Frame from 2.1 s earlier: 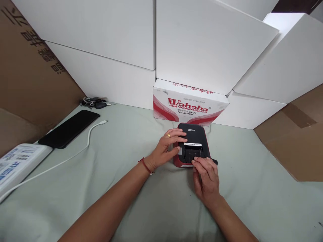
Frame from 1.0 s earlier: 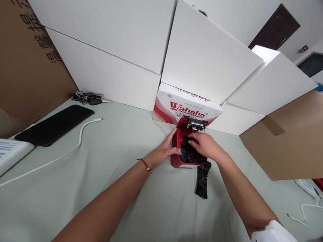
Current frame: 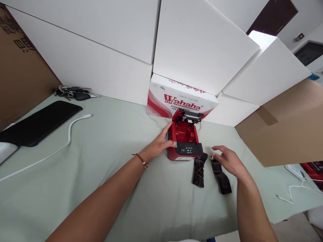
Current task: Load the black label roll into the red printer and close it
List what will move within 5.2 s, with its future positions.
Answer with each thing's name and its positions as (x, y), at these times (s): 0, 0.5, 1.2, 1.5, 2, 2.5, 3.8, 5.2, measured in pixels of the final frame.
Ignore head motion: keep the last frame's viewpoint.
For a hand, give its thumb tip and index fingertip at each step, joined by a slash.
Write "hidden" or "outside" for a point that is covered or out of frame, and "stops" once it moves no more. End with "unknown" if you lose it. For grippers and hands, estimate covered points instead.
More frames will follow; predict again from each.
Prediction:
black label roll with crinkled tail: (201, 158) (201, 160) (187, 134) (185, 133) (183, 135) (183, 135) (183, 135) (205, 153)
left hand: (176, 142)/(173, 122) (176, 142)/(173, 122) (176, 143)/(174, 122) (177, 143)/(173, 122) (176, 143)/(174, 122) (173, 106)/(178, 107) (175, 143)/(165, 119) (174, 142)/(174, 123)
right hand: (213, 154)/(210, 151) (205, 160)/(199, 157) (185, 135)/(181, 132) (183, 133)/(179, 129) (188, 161)/(183, 153) (190, 163)/(184, 152) (190, 164)/(183, 153) (207, 153)/(202, 151)

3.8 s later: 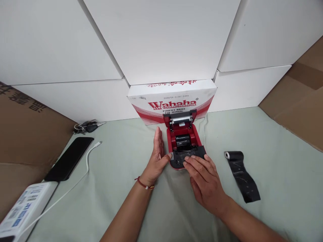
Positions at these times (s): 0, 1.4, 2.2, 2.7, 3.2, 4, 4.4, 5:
black label roll with long tail: (234, 156) (234, 156) (236, 152) (188, 138) (184, 138) stops
black label roll with crinkled tail: (183, 141) (216, 154) (215, 157) stops
left hand: (173, 153)/(158, 128) (172, 151)/(170, 129) (173, 151)/(170, 128) (173, 152)/(170, 129) (174, 152)/(170, 129) (161, 121)/(163, 110) (161, 149)/(175, 149) (172, 154)/(162, 127)
right hand: (194, 175)/(182, 164) (218, 154)/(211, 151) (231, 160)/(223, 155) (188, 140)/(185, 139) (180, 141)/(174, 138) (197, 169)/(184, 160) stops

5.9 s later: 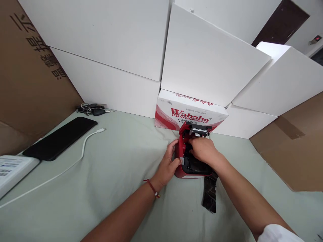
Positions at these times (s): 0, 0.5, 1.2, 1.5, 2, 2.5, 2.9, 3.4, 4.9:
black label roll with long tail: (192, 147) (233, 163) (229, 181) stops
black label roll with crinkled tail: (211, 178) (211, 178) (222, 177) (194, 147) (215, 181) stops
left hand: (179, 160)/(179, 140) (179, 159)/(179, 141) (180, 158)/(180, 141) (180, 158)/(180, 141) (180, 158)/(180, 142) (176, 129)/(180, 126) (179, 137)/(188, 142) (184, 160)/(184, 137) (181, 157)/(179, 138)
right hand: (192, 149)/(190, 146) (232, 167)/(229, 164) (221, 180)/(212, 174) (201, 152)/(195, 146) (192, 159)/(187, 151) (199, 183)/(194, 169) (199, 185)/(194, 171) (200, 186)/(194, 173) (220, 168)/(213, 162)

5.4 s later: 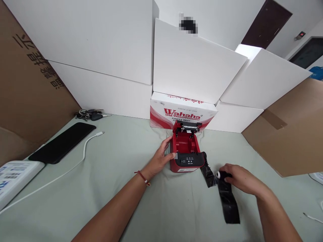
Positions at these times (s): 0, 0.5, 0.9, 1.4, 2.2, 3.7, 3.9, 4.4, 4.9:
black label roll with long tail: (224, 175) (185, 145) (185, 143) (186, 146) (184, 146) (184, 146) (184, 146) (184, 146) (189, 142)
left hand: (176, 152)/(174, 136) (177, 153)/(174, 136) (177, 153)/(174, 136) (176, 152)/(174, 136) (174, 148)/(174, 135) (178, 155)/(167, 128) (177, 156)/(167, 130) (177, 154)/(175, 132) (176, 152)/(175, 132)
right hand: (226, 177)/(217, 173) (191, 148)/(185, 144) (188, 146)/(184, 145) (186, 145)/(180, 141) (194, 174)/(190, 161) (196, 174)/(191, 164) (196, 173)/(190, 163) (198, 144)/(193, 144) (193, 146)/(189, 140)

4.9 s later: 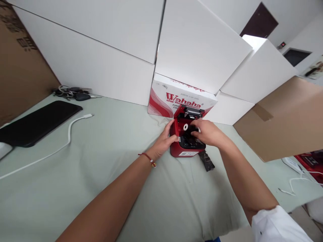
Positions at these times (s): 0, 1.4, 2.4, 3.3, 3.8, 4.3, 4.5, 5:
red printer with black lid: (187, 136) (185, 135) (186, 134) (193, 133) (190, 134) (189, 135) (189, 133) (188, 137)
black label roll with long tail: (191, 128) (217, 156) stops
black label roll with crinkled tail: (204, 157) (201, 129) (185, 132) stops
left hand: (178, 138)/(175, 119) (178, 137)/(176, 119) (179, 138)/(176, 120) (177, 107)/(184, 109) (181, 138)/(185, 132) (181, 138)/(171, 118) (181, 139)/(172, 120) (178, 139)/(175, 125)
right hand: (194, 132)/(190, 127) (205, 133)/(196, 128) (198, 146)/(193, 139) (200, 157)/(193, 147) (199, 158)/(193, 149) (199, 158)/(194, 148) (202, 154)/(197, 145) (185, 131)/(182, 131)

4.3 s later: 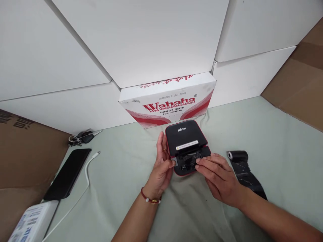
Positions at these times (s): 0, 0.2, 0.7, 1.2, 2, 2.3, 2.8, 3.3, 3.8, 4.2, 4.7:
black label roll with long tail: (238, 156) (238, 156) (238, 156) (238, 156) (238, 142) (188, 140) (185, 139) (184, 139) (184, 139) hidden hidden
black label roll with crinkled tail: (184, 141) (184, 141) (187, 141) (197, 145) (213, 152) stops
left hand: (176, 157)/(163, 132) (177, 159)/(164, 133) (175, 158)/(169, 138) stops
right hand: (207, 174)/(194, 168) (208, 174)/(195, 167) (185, 140)/(182, 140) unknown

